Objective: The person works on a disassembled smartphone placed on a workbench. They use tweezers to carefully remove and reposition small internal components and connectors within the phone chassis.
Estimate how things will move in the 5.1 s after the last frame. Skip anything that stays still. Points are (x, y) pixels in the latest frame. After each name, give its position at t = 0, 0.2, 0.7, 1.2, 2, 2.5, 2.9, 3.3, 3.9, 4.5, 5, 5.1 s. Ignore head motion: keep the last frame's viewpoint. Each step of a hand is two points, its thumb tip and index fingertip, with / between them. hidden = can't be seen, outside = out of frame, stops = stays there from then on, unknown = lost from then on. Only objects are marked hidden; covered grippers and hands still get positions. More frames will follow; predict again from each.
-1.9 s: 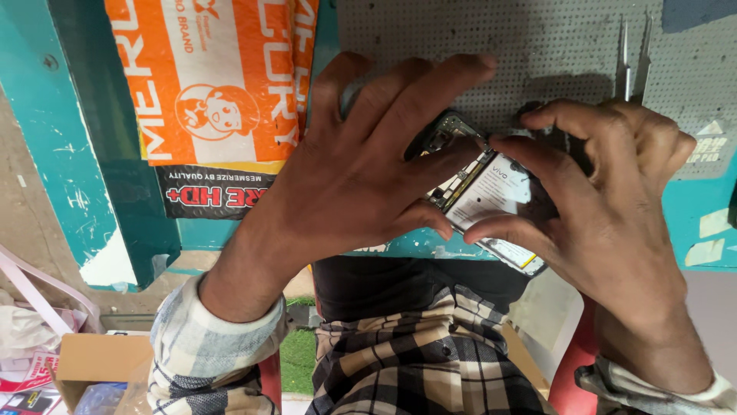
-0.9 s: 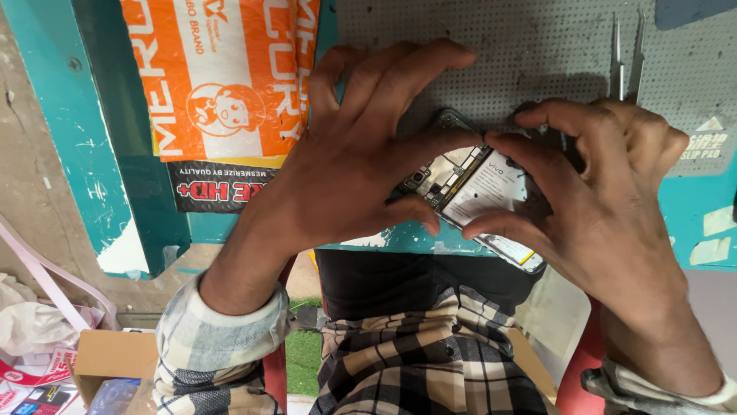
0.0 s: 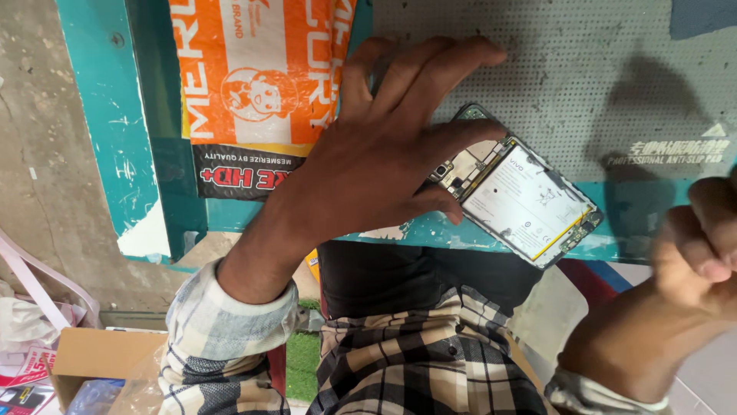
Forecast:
metal tweezers: (702, 211) (715, 238) (556, 255) (537, 239) (538, 238) (540, 237) (544, 238) (546, 238) (551, 236) (706, 171) (650, 54) (650, 54)

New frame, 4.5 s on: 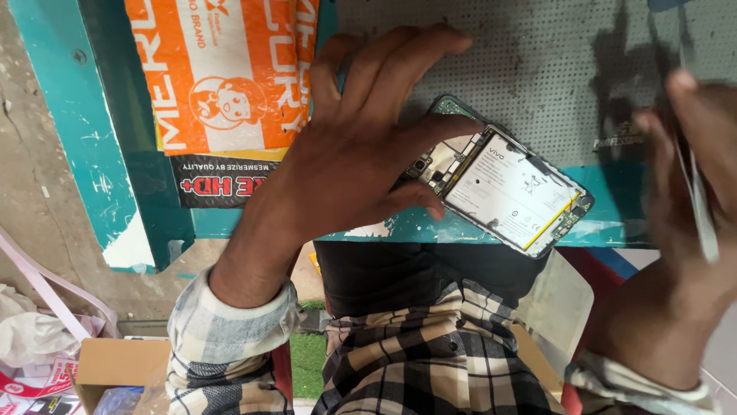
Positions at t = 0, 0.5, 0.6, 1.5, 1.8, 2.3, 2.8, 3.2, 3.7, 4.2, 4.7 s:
metal tweezers: (689, 150) (615, 31) stops
left hand: (436, 220)/(466, 142) (439, 223)/(473, 142) (440, 223)/(475, 140) (444, 221)/(486, 135) (441, 217)/(488, 134) (444, 211)/(480, 127) (443, 212)/(487, 127) (446, 207)/(488, 126) (444, 206)/(482, 127) (439, 212)/(490, 132) (442, 209)/(490, 128)
right hand: (651, 138)/(675, 91) (531, 185)/(561, 127) (504, 194)/(535, 121) (477, 180)/(501, 124) (473, 180)/(498, 122) (484, 179)/(505, 128) (486, 177)/(505, 124) (483, 174)/(512, 121) (481, 175)/(511, 124) (481, 172)/(511, 113) (484, 173)/(507, 112)

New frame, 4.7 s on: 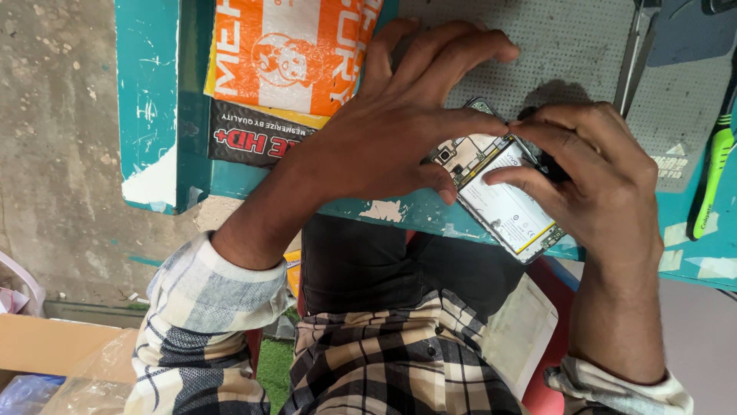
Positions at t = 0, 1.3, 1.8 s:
right hand: (489, 181)/(519, 128) (489, 182)/(508, 142) (487, 185)/(507, 142)

